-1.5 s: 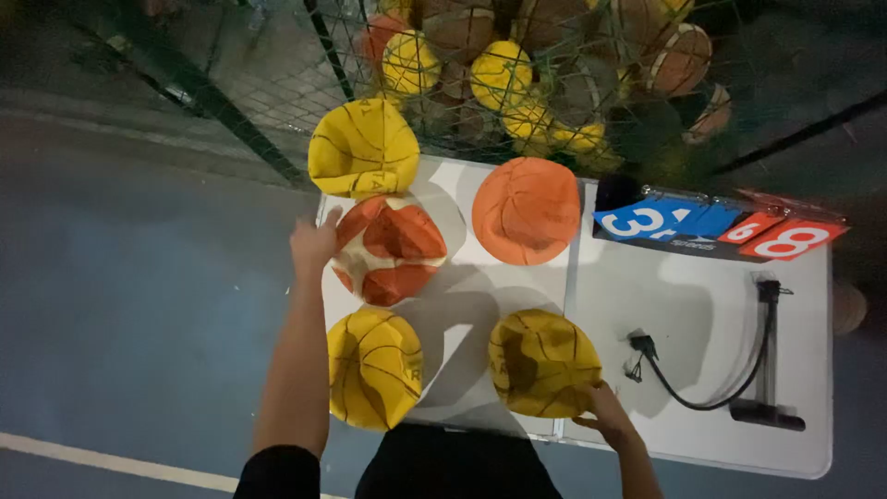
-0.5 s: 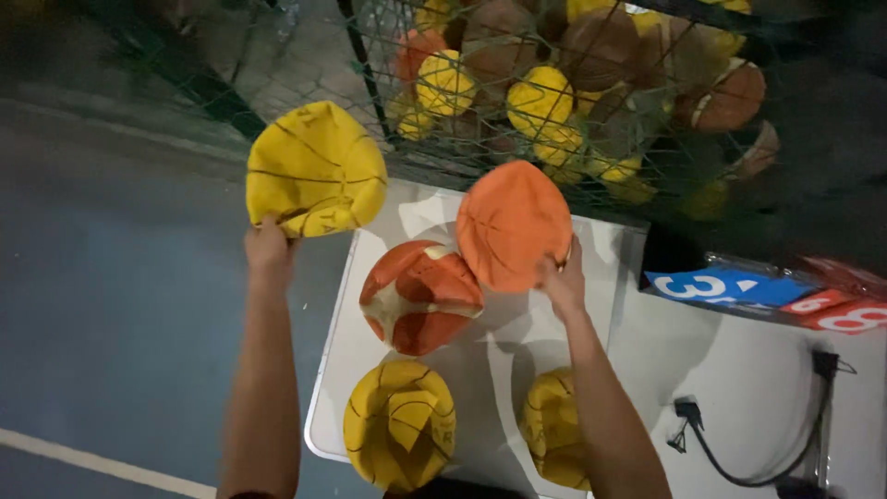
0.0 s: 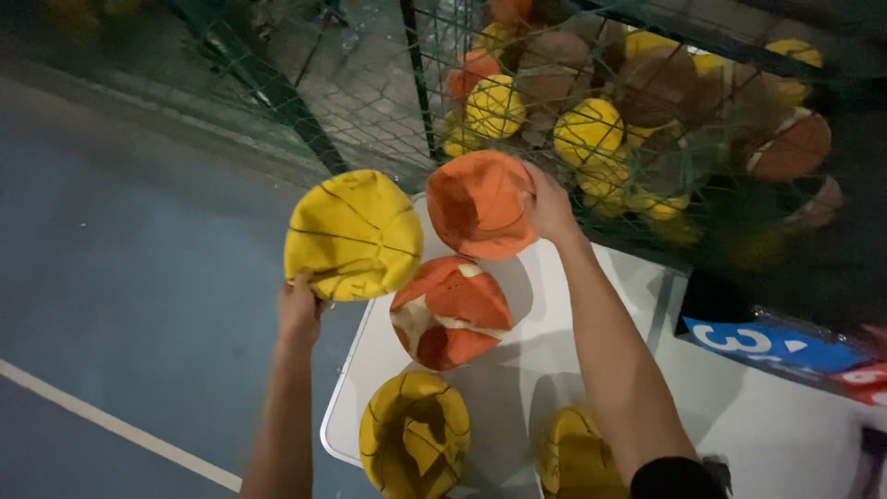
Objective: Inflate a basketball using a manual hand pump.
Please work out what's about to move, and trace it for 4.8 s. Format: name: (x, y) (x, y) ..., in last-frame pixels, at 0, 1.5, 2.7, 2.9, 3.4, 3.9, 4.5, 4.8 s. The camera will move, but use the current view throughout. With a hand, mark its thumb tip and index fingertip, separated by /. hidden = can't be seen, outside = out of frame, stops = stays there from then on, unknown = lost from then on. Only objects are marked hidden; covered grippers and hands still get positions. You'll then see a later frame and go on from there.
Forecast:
deflated yellow basketball: (353, 236) (553, 247) (582, 264) stops
deflated orange basketball: (481, 205) (453, 226) stops
deflated yellow basketball: (414, 434) (379, 419) (524, 332) (529, 343) (533, 386) stops
deflated yellow basketball: (579, 453) (579, 453) outside outside outside outside (662, 498) (594, 474)
left hand: (306, 271)/(309, 271) (340, 427)/(326, 384) (500, 329)/(452, 312) (510, 343)/(456, 320) outside/(627, 457) outside outside (548, 495)/(562, 486)
right hand: (524, 187)/(525, 161) (590, 275)/(604, 273) outside/(672, 473) outside/(689, 472) outside/(705, 490) outside outside (688, 467)/(679, 444)

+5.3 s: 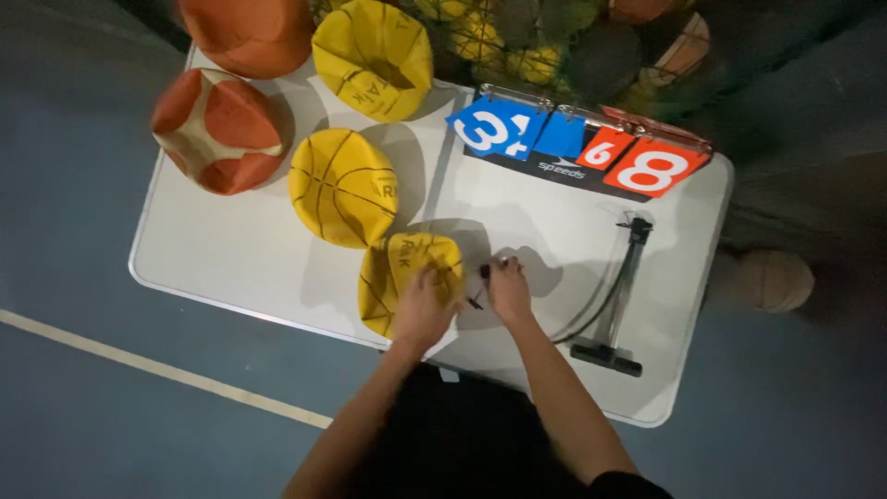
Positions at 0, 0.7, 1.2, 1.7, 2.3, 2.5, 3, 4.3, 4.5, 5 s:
deflated yellow basketball: (409, 283) (407, 277) (408, 274) (425, 271) (434, 273) (432, 274) (434, 276) stops
left hand: (459, 302)/(433, 271) (463, 269)/(437, 250) (455, 270)/(435, 250) (467, 296)/(464, 269) (474, 307)/(461, 284) (469, 306)/(460, 280) (466, 299)/(467, 278) (482, 303)/(478, 280) stops
right hand: (492, 280)/(492, 263) (523, 285)/(535, 279) (533, 283)/(541, 273) (479, 270)/(478, 254) (485, 291)/(482, 277) (481, 292)/(482, 280) (493, 297)/(495, 277) (498, 293)/(502, 282) (496, 291)/(501, 281) (491, 296)/(491, 283)

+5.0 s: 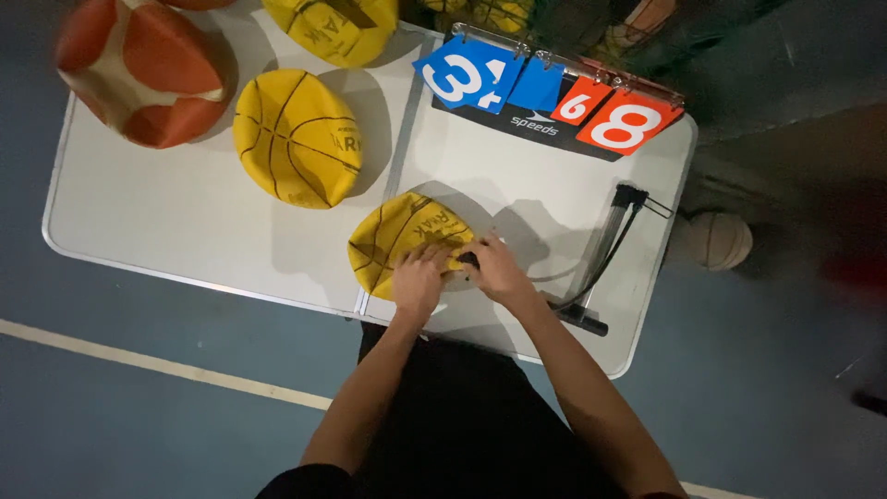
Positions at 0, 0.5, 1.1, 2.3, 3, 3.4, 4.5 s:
deflated yellow basketball: (409, 244) (409, 248) (408, 251) (418, 253) (416, 254) (401, 247) (423, 204)
silver and black hand pump with hose: (603, 256) (602, 253) (602, 254) (605, 262) (605, 262) (598, 249) (643, 245)
left hand: (452, 273)/(448, 250) (448, 268)/(446, 260) (441, 266)/(448, 259) (463, 282)/(458, 265) (463, 280)/(456, 270) (458, 259)/(440, 257) (400, 232)/(383, 220)
right hand: (463, 265)/(462, 252) (458, 263)/(464, 253) (457, 270)/(460, 258) (468, 274)/(475, 264) (469, 274)/(474, 261) (569, 261)/(577, 252) (623, 298)/(626, 295)

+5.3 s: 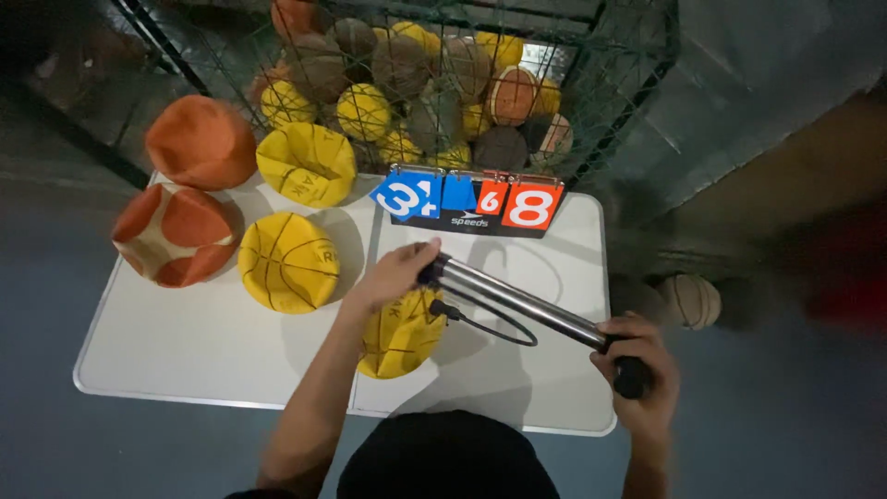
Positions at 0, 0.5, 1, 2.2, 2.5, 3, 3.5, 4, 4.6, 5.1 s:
silver and black hand pump with hose: (527, 304) (461, 311) (450, 329) (534, 318) (501, 298) (456, 295) (471, 298) (548, 307) (483, 295) (468, 295)
left hand: (431, 232)/(441, 252) (356, 269)/(373, 284) (281, 283)/(301, 299) (309, 250)/(348, 237) (347, 251)/(386, 237) (344, 254)/(380, 251) (335, 250)/(356, 262) (316, 248)/(338, 247) (367, 249)/(393, 231) (363, 247)/(364, 258)
right hand: (597, 349)/(608, 354) (549, 318)/(523, 304) (567, 337)/(550, 326) (691, 348)/(719, 320) (600, 317)/(595, 302) (508, 313)/(500, 288) (551, 311)/(540, 296) (743, 336)/(752, 305) (572, 327)/(553, 251) (531, 306)/(526, 289)

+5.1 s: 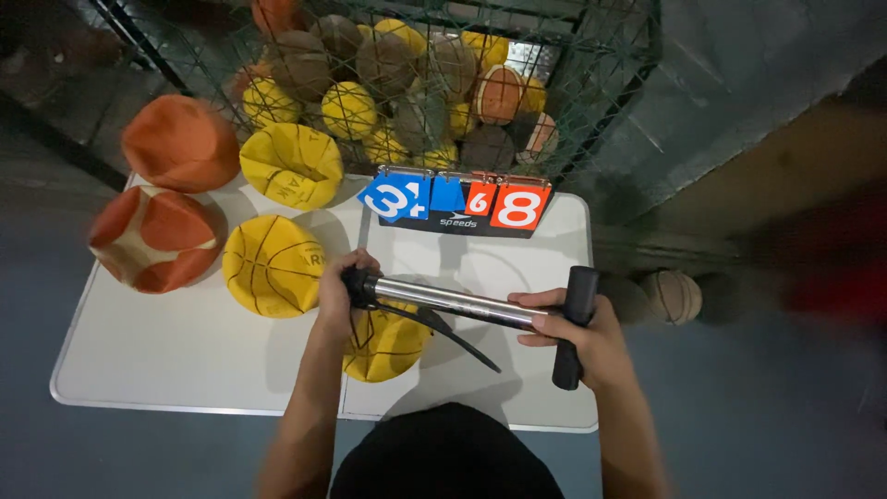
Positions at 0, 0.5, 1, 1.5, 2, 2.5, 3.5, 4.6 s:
silver and black hand pump with hose: (463, 305) (515, 318) (529, 324) (476, 317) (478, 299) (501, 304) (490, 303) (513, 316)
left hand: (356, 255)/(356, 266) (307, 254)/(311, 266) (338, 248)/(335, 271) (375, 247)/(368, 265) (372, 252)/(403, 255) (356, 249)/(372, 260) (344, 240)/(386, 218) (309, 243)/(328, 257)
right hand: (528, 318)/(522, 300) (667, 348)/(659, 323) (719, 331)/(699, 282) (548, 351)/(532, 296) (539, 305)/(534, 298) (609, 319)/(600, 307) (595, 351)/(613, 275) (658, 359)/(656, 335)

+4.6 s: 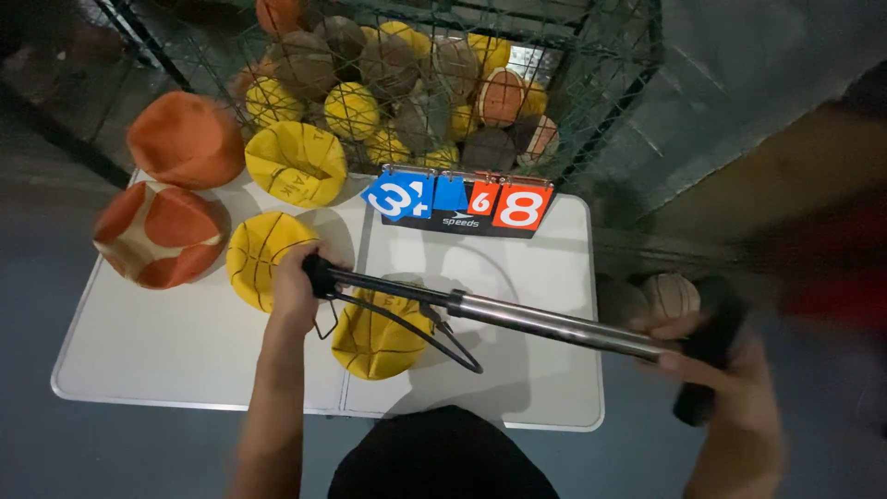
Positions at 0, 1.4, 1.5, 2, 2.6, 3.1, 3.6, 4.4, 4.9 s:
silver and black hand pump with hose: (516, 316) (467, 300) (465, 302) (527, 312) (498, 302) (467, 296) (491, 305) (510, 301) (471, 291)
left hand: (313, 242)/(332, 255) (349, 225)/(374, 253) (345, 225)/(368, 254) (296, 231)/(320, 252) (316, 224)/(376, 206) (345, 215)/(376, 231) (315, 227)/(334, 248) (280, 215)/(341, 200) (317, 204)/(372, 194)
right hand: (661, 361)/(659, 336) (529, 331)/(532, 317) (541, 333)/(543, 317) (702, 348)/(707, 325) (640, 371)/(652, 293) (527, 332)/(528, 309) (610, 340)/(609, 319) (714, 326)/(694, 284) (530, 329)/(547, 273)

